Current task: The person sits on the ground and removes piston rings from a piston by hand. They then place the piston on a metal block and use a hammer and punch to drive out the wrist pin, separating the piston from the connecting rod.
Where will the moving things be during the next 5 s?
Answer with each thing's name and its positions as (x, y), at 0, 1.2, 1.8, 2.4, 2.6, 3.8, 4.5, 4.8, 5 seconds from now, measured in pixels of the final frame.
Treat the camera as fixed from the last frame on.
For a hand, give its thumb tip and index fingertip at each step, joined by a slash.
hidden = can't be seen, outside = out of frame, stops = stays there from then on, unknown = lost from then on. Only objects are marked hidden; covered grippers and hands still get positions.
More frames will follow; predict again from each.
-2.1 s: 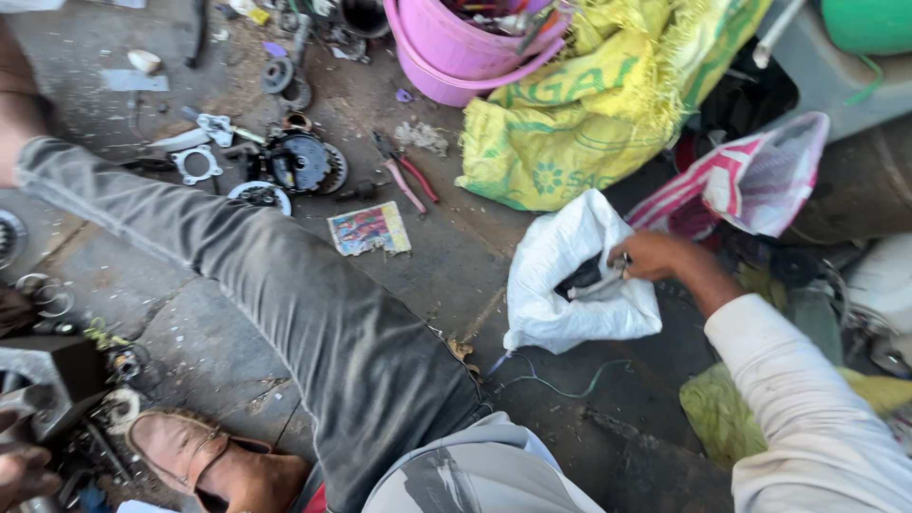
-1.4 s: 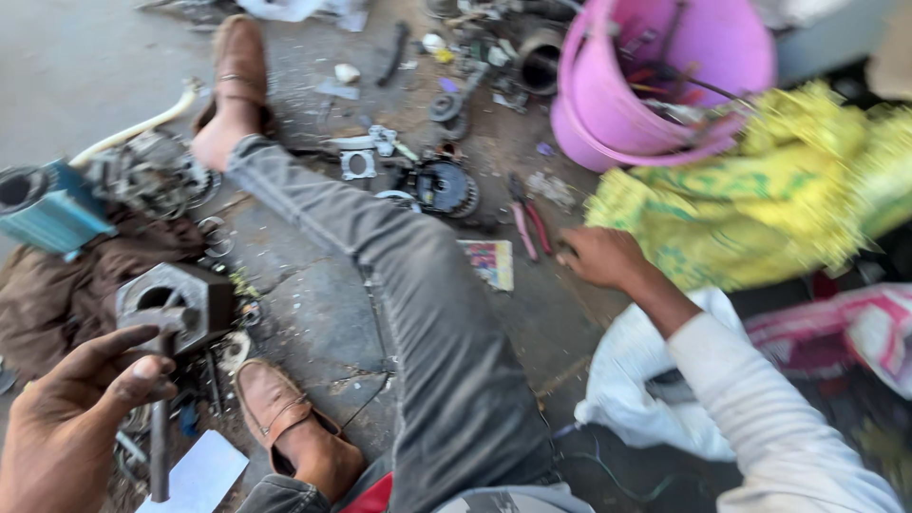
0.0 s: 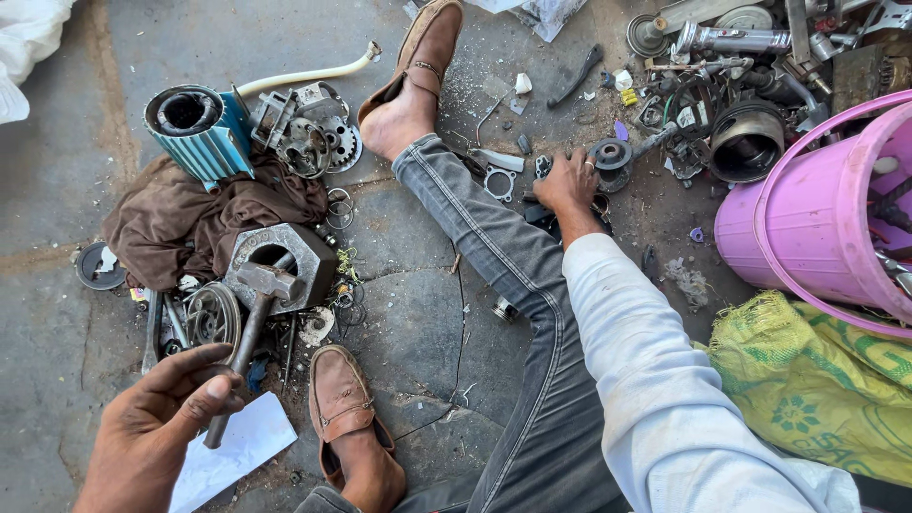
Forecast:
curved silver lever piece: (499, 158) (510, 136) (509, 168) (501, 172) (493, 173) (380, 365) (352, 433) (359, 410) (367, 371)
flat metal flange ring: (499, 182) (499, 182) (499, 182) (498, 199) (496, 199) (294, 391) (270, 441) (280, 438) (291, 432)
left hand: (220, 382)/(221, 353) (225, 377)/(229, 352) (224, 384)/(229, 358) (229, 387)/(234, 364) (228, 387)/(233, 364) (235, 400)/(284, 390) (268, 443)/(278, 410) (270, 430)/(285, 441) (271, 430)/(286, 422)
right hand: (540, 183)/(558, 155) (519, 155)/(519, 141) (500, 185)/(516, 176) (506, 183)/(516, 184) (506, 185)/(504, 171) (347, 357)/(347, 345) (324, 424)/(318, 410) (324, 406)/(324, 391) (334, 388)/(325, 377)

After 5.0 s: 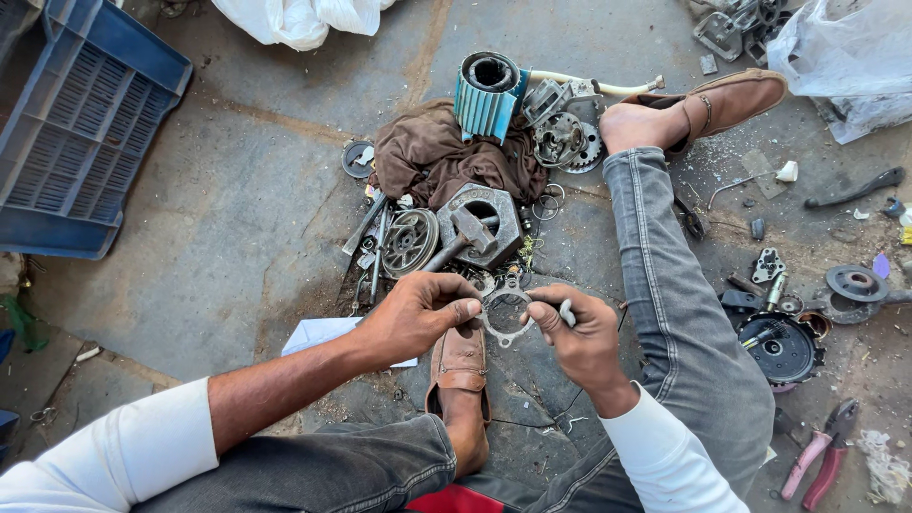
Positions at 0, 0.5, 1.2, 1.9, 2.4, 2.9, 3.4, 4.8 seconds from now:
curved silver lever piece: (567, 311) (558, 300) (548, 273) (575, 250) (650, 229) (767, 202) hidden hidden
flat metal flange ring: (507, 312) (500, 316) (536, 273) (570, 256) (631, 218) (743, 217) hidden hidden
left hand: (477, 307)/(482, 312) (466, 316)/(480, 308) (419, 329)/(420, 322) (421, 322)/(421, 314) (417, 312)/(417, 304) (425, 314)/(421, 313) (520, 331)/(537, 316) outside
right hand: (532, 309)/(528, 297) (526, 305)/(518, 299) (536, 282)/(538, 268) (585, 255)/(569, 246) (674, 216)/(632, 213) (765, 195)/(751, 189) (801, 72)/(811, 64) outside

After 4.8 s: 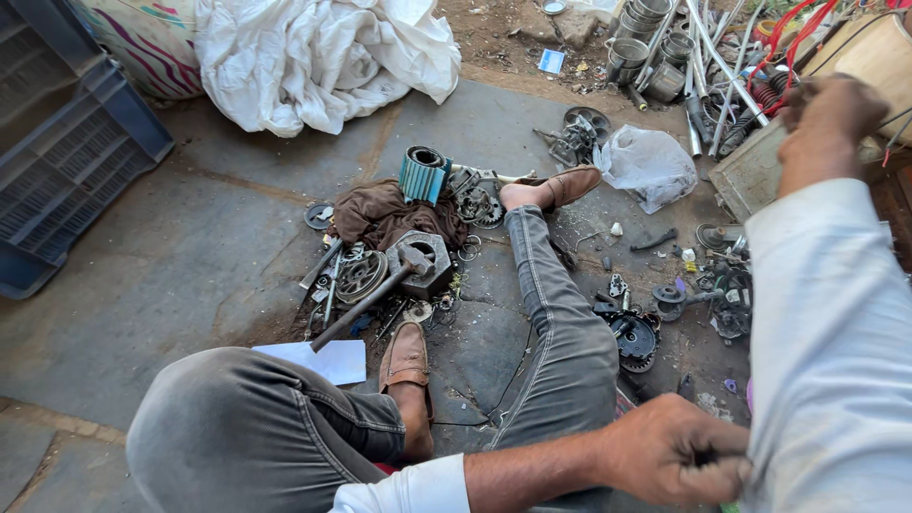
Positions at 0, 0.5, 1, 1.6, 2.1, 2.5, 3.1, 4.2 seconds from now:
small sledge hammer: (373, 296) (373, 296) (373, 296) (373, 296) (373, 296) (373, 296) (391, 295) (414, 287)
green plastic wrapper: (1, 343) (1, 343) (1, 343) (1, 343) (1, 343) (1, 343) (310, 345) (452, 364)
left hand: (738, 475)/(731, 475) (783, 509)/(795, 510) (675, 505)/(650, 489) (524, 435)/(524, 413) (399, 309)/(398, 297) (390, 297)/(379, 272) (363, 323)/(346, 316) (415, 349)/(405, 350)
right hand: (821, 80)/(823, 73) (685, 56)/(708, 15) (504, 194)/(515, 170) (490, 292)/(492, 271) (464, 295)/(466, 278) (455, 299)/(458, 281) (458, 305)/(462, 286) (411, 304)/(404, 316)

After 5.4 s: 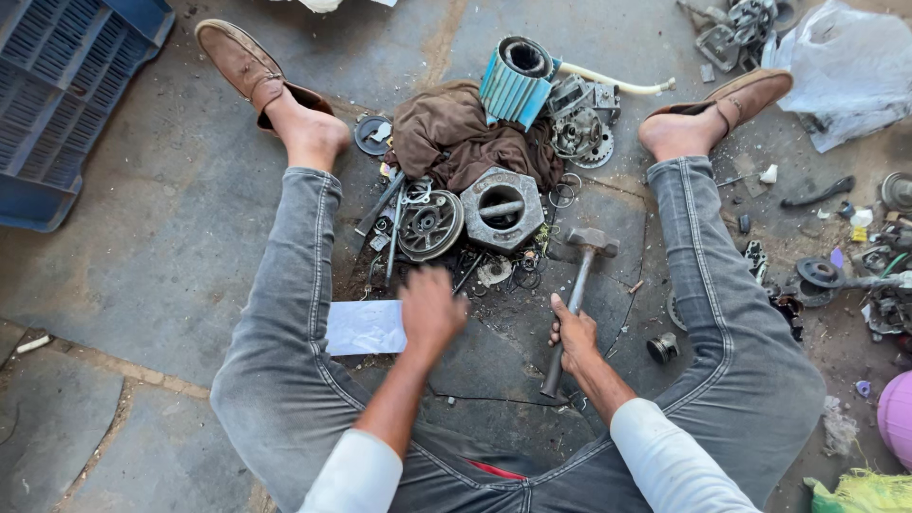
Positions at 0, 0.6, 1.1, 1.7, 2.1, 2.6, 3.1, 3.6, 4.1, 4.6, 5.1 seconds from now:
small sledge hammer: (577, 295) (559, 298) (564, 304) stops
round spoked clutch plate: (428, 225) (428, 225) (442, 247) (437, 283) (422, 301) (413, 299) (402, 302) stops
small metal piston: (663, 346) (663, 346) (663, 346) (641, 321) (625, 304) (530, 251) (518, 223) (505, 224) (489, 211) (484, 208) (492, 209)
left hand: (468, 302)/(443, 280) (424, 252)/(422, 238) (411, 269)/(420, 260) (428, 307)/(428, 303) (433, 324)/(431, 318) (467, 319)/(452, 304) (484, 313)/(469, 294) (489, 313)/(475, 291) (493, 317)/(478, 294) stops
right hand: (555, 298)/(561, 312) (538, 317)/(560, 329) (595, 304)/(624, 295) (653, 324)/(674, 325) (609, 305)/(635, 288) (523, 251)/(537, 236) (525, 222)/(528, 206) (503, 242)/(514, 202) (490, 228)/(496, 197) (497, 228)/(491, 194) (500, 228)/(490, 198)

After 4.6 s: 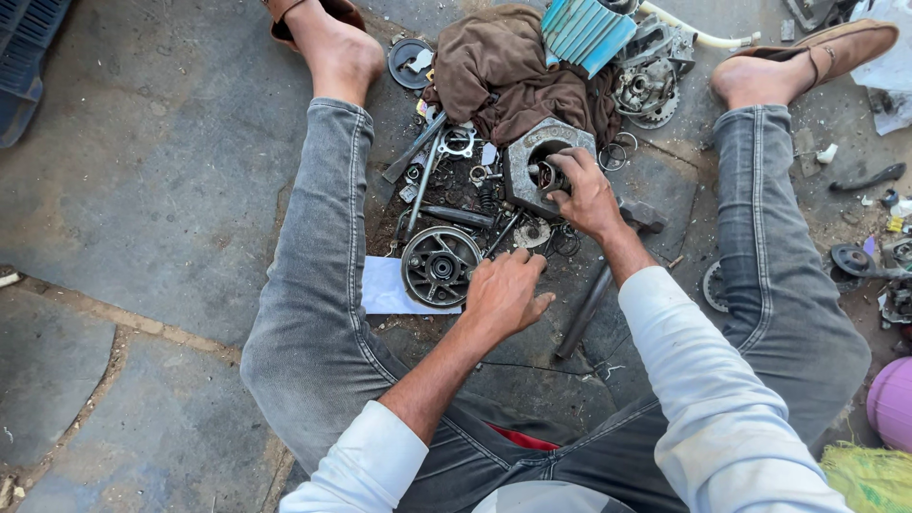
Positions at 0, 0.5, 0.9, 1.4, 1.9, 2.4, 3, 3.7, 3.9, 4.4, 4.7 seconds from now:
small metal piston: (544, 174) (552, 176) (551, 176) (558, 188) stops
thin dark metal rod: (503, 234) (503, 234) (503, 234) (503, 234) (503, 234) (503, 234) (510, 237) (518, 242) (522, 247) (548, 169) (557, 163)
left hand: (550, 302)/(536, 271) (549, 305)/(535, 275) (548, 303)/(536, 272) (514, 263)/(490, 236) (449, 225)/(439, 219) (466, 239)/(456, 223) (503, 253)/(494, 242) (514, 259)/(501, 240) (518, 258)/(509, 249) (546, 182)/(548, 171) (552, 177)/(551, 165)
right hand: (551, 196)/(552, 158) (554, 196)/(548, 161) (553, 197)/(548, 156) (584, 267)/(588, 222) (577, 326)/(574, 284) (574, 324)/(571, 280) (571, 321)/(567, 280) (565, 320)/(563, 280) stops

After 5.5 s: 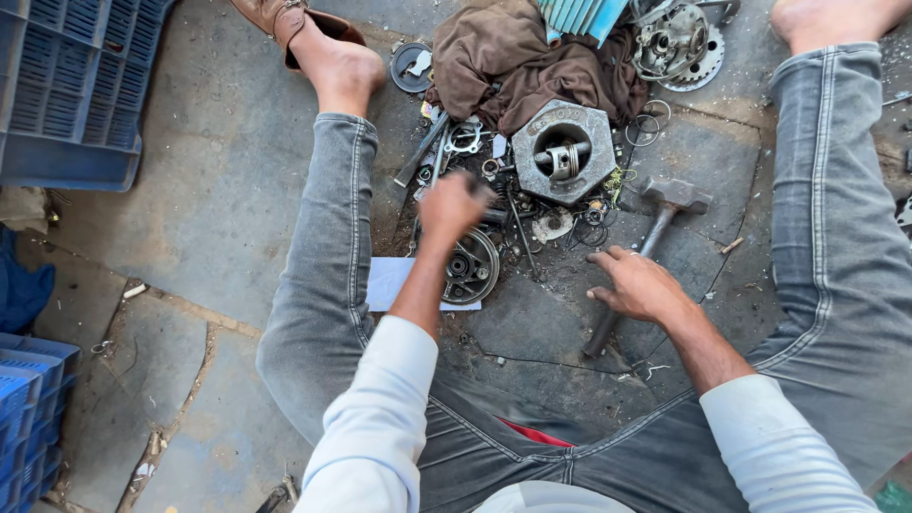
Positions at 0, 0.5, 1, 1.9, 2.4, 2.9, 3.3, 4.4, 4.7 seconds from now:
long silver hex bolt: (436, 165) (437, 170) (512, 180) (547, 123) (558, 126) (590, 132) (594, 129) (813, 299) (894, 308)
left hand: (495, 200)/(473, 196) (438, 187)/(427, 192) (489, 209)/(493, 210) (547, 142)/(544, 128) (554, 142)/(551, 129) (567, 146)/(572, 132) (567, 145)/(572, 126) (648, 267)/(632, 209) (627, 256)/(624, 250)
right hand: (590, 297)/(592, 257) (588, 296)/(591, 255) (588, 298)/(590, 258) (586, 296)/(589, 256) (584, 294)/(588, 254) (584, 294)/(590, 255) (585, 294)/(589, 256) (673, 234)/(653, 230) (713, 222)/(706, 238)

